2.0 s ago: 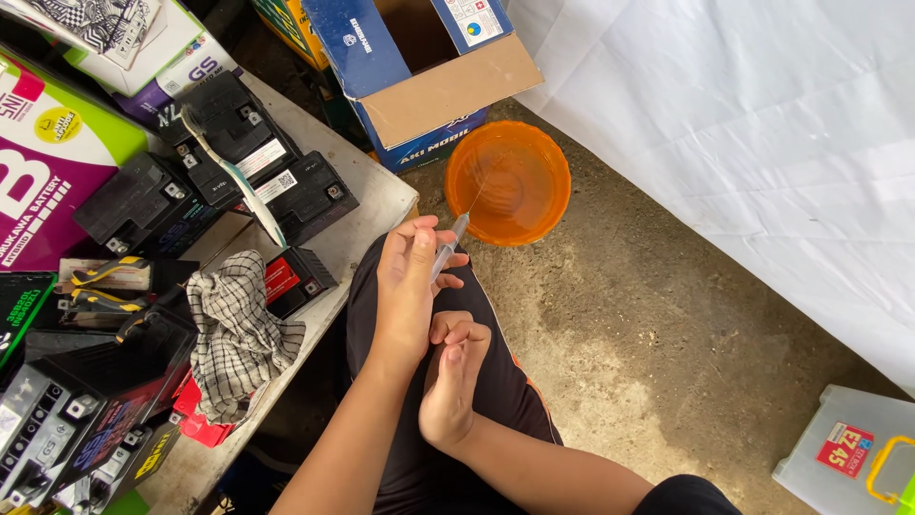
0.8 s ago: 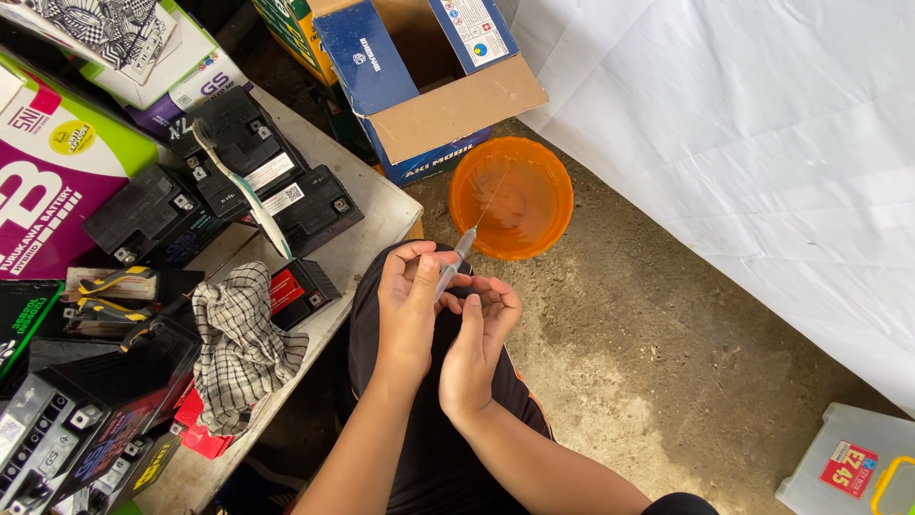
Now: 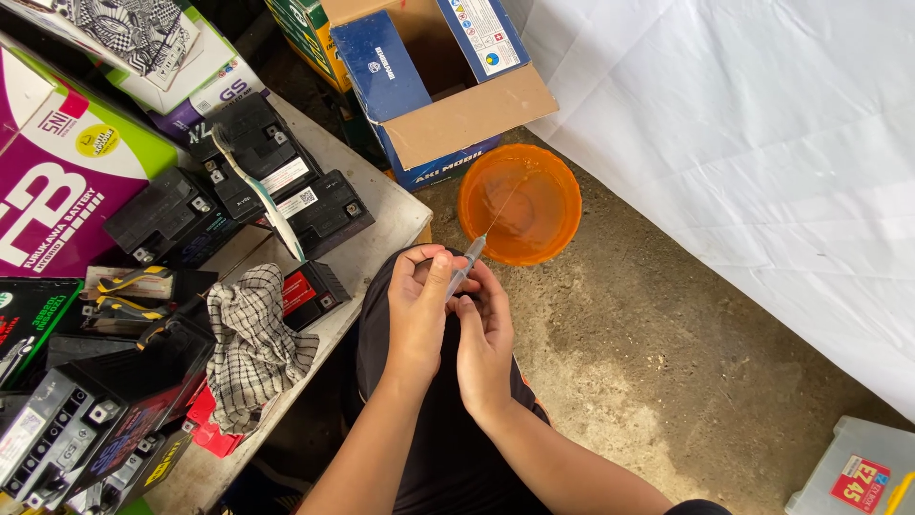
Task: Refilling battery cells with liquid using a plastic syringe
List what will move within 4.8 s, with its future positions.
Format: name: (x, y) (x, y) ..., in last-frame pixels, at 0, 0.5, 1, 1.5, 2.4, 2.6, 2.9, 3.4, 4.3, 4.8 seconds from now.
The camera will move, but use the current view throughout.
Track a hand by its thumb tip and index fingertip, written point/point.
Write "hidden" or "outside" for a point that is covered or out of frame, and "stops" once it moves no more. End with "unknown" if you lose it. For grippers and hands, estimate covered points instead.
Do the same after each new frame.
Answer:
left hand: (443, 255)/(441, 252) (460, 263)/(447, 254) (425, 262)/(453, 255) (446, 272)/(458, 262) (464, 275)/(458, 268) (463, 275)/(457, 268) (464, 274)/(456, 269) (468, 274)/(453, 271) (473, 270)/(453, 271) (482, 267)/(453, 273)
right hand: (479, 297)/(489, 265) (460, 304)/(475, 263) (440, 322)/(467, 271) (441, 321)/(472, 274) (445, 325)/(471, 282) (445, 322)/(470, 282) (445, 323)/(469, 281) (446, 321)/(469, 282) (454, 318)/(472, 283) (456, 309)/(476, 280)

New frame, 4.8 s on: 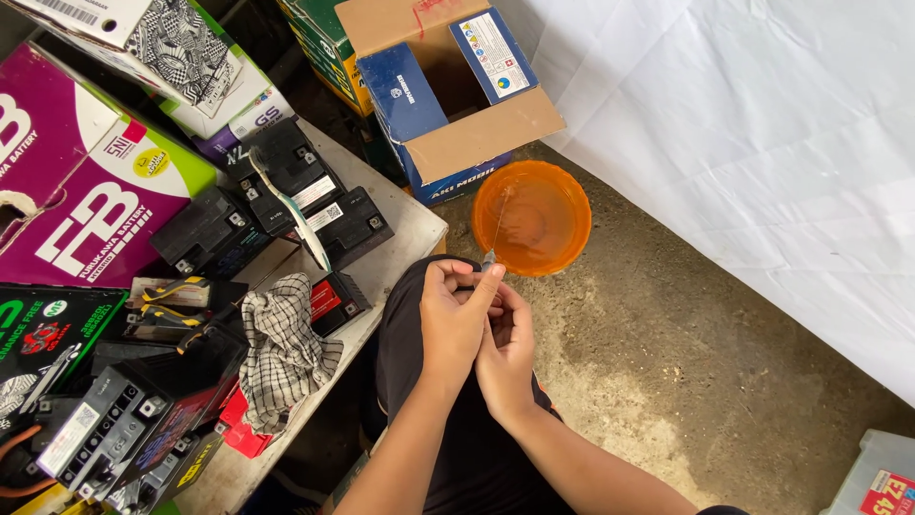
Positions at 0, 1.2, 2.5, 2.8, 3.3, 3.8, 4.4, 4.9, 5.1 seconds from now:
clear plastic syringe: (486, 267) (484, 270) (483, 272) (484, 273) (486, 272) (482, 274) (451, 324) (314, 375) (224, 367)
left hand: (498, 268)/(469, 275) (496, 271)/(465, 278) (497, 274)/(466, 280) (498, 274)/(467, 281) (499, 275)/(469, 282) (493, 277)/(464, 284) (451, 360)/(446, 332) outside/(238, 448) outside/(154, 504)
right hand: (471, 310)/(491, 281) (471, 308)/(494, 293) (474, 309)/(498, 299) (474, 308)/(500, 298) (474, 309)/(502, 300) (469, 312)/(499, 302) (459, 361)/(472, 336) (348, 380)/(332, 353) (255, 345)/(229, 304)

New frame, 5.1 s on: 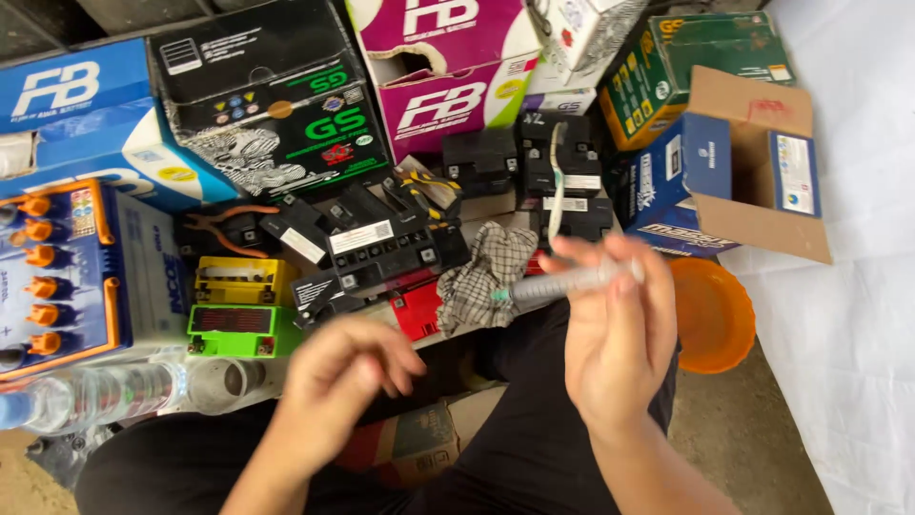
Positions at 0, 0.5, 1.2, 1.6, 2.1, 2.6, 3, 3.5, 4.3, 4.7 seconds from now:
clear plastic syringe: (563, 283) (410, 168) (396, 187) (359, 201) (336, 210) (335, 212) (361, 235) (376, 232) (400, 214) (409, 227)
left hand: (380, 362)/(403, 351) (388, 321)/(348, 227) (396, 313)/(361, 232) (390, 313)/(361, 232) (346, 270)/(357, 239) (340, 262)/(348, 243) (338, 257)/(349, 238) (369, 261)/(389, 236) (361, 242)/(382, 224) (375, 256)/(393, 237)
right hand: (619, 284)/(615, 240) (439, 122)/(410, 80) (415, 149)/(394, 116) (355, 186)/(342, 143) (327, 207)/(299, 166) (328, 204)/(302, 174) (377, 242)/(340, 224) (406, 223)/(380, 224) (428, 198)/(412, 175) (441, 225)/(415, 201)

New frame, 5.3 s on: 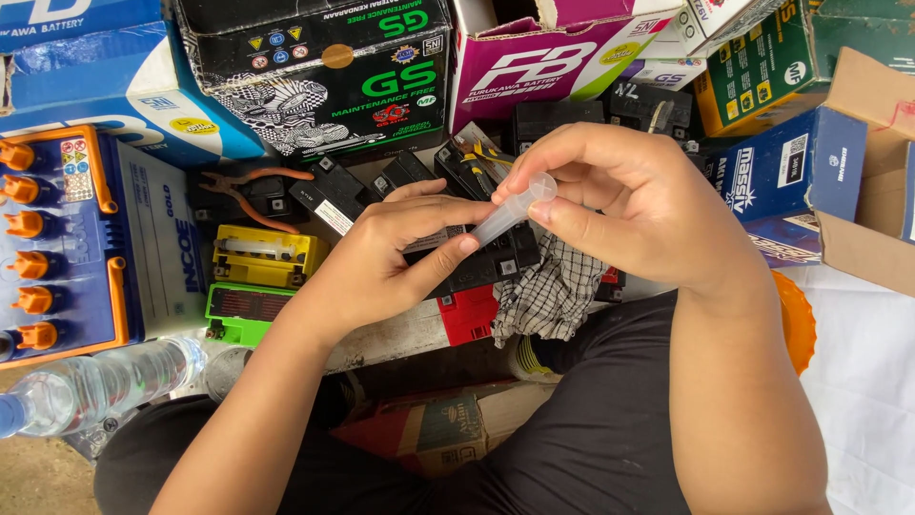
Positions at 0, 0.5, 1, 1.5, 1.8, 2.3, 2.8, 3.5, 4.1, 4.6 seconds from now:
clear plastic syringe: (508, 213) (506, 212) (497, 206) (500, 202) (503, 201) (502, 199) (502, 196) stops
right hand: (545, 218)/(525, 184) (535, 212)/(532, 180) (516, 199)/(521, 169) (519, 190)/(524, 160) (520, 185)/(527, 157) (519, 182)/(528, 150) (519, 177)/(527, 148) (524, 169)/(531, 143) (527, 166)/(535, 139) (528, 167)/(538, 136)

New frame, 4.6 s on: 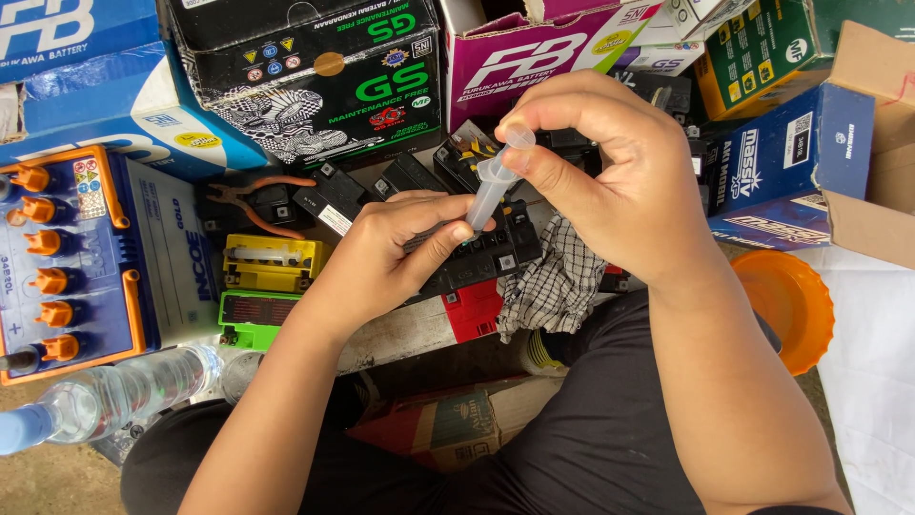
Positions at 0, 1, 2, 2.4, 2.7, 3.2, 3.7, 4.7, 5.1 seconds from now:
right hand: (510, 161)/(517, 129) (520, 154)/(523, 124) (521, 152)/(524, 121) (524, 149)/(527, 118) (523, 147)/(526, 116) (525, 146)/(528, 115) (526, 141)/(530, 107) (527, 136)/(531, 102) (528, 133)/(532, 99)

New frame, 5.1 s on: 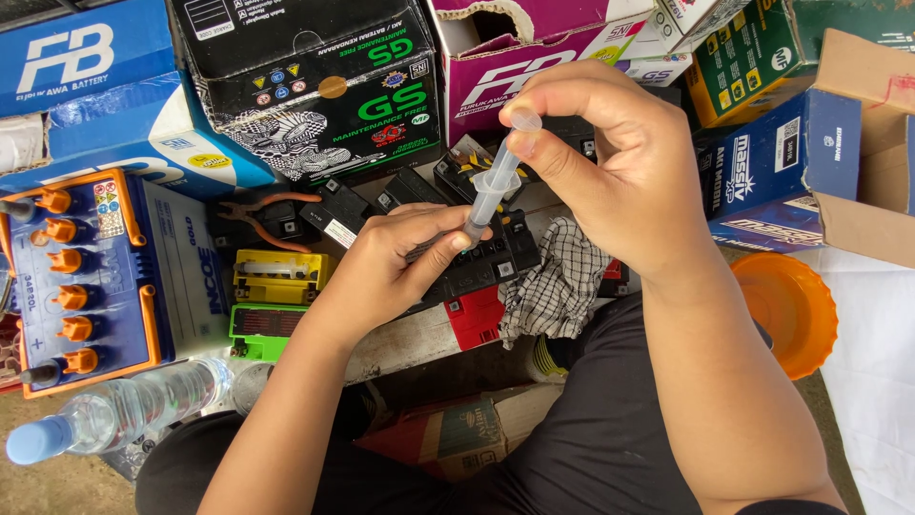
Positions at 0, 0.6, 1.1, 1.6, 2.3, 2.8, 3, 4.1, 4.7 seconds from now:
clear plastic syringe: (495, 183) (492, 184) (491, 184) (492, 184) (487, 183) (490, 180) (489, 181) (488, 178) (386, 315)
left hand: (466, 244)/(482, 224) (465, 244)/(481, 224) (465, 245)/(481, 223) (464, 245)/(481, 223) (462, 245)/(481, 222) (462, 243)/(481, 221) (462, 245)/(480, 222) (461, 240)/(481, 219) (449, 305)/(455, 253)
right hand: (515, 144)/(517, 113) (513, 147)/(515, 114) (508, 147)/(513, 116) (507, 143)/(512, 112) (501, 141)/(505, 111) (507, 132)/(511, 99) (507, 127)/(512, 93) (508, 154)/(513, 83) (431, 312)/(431, 268)

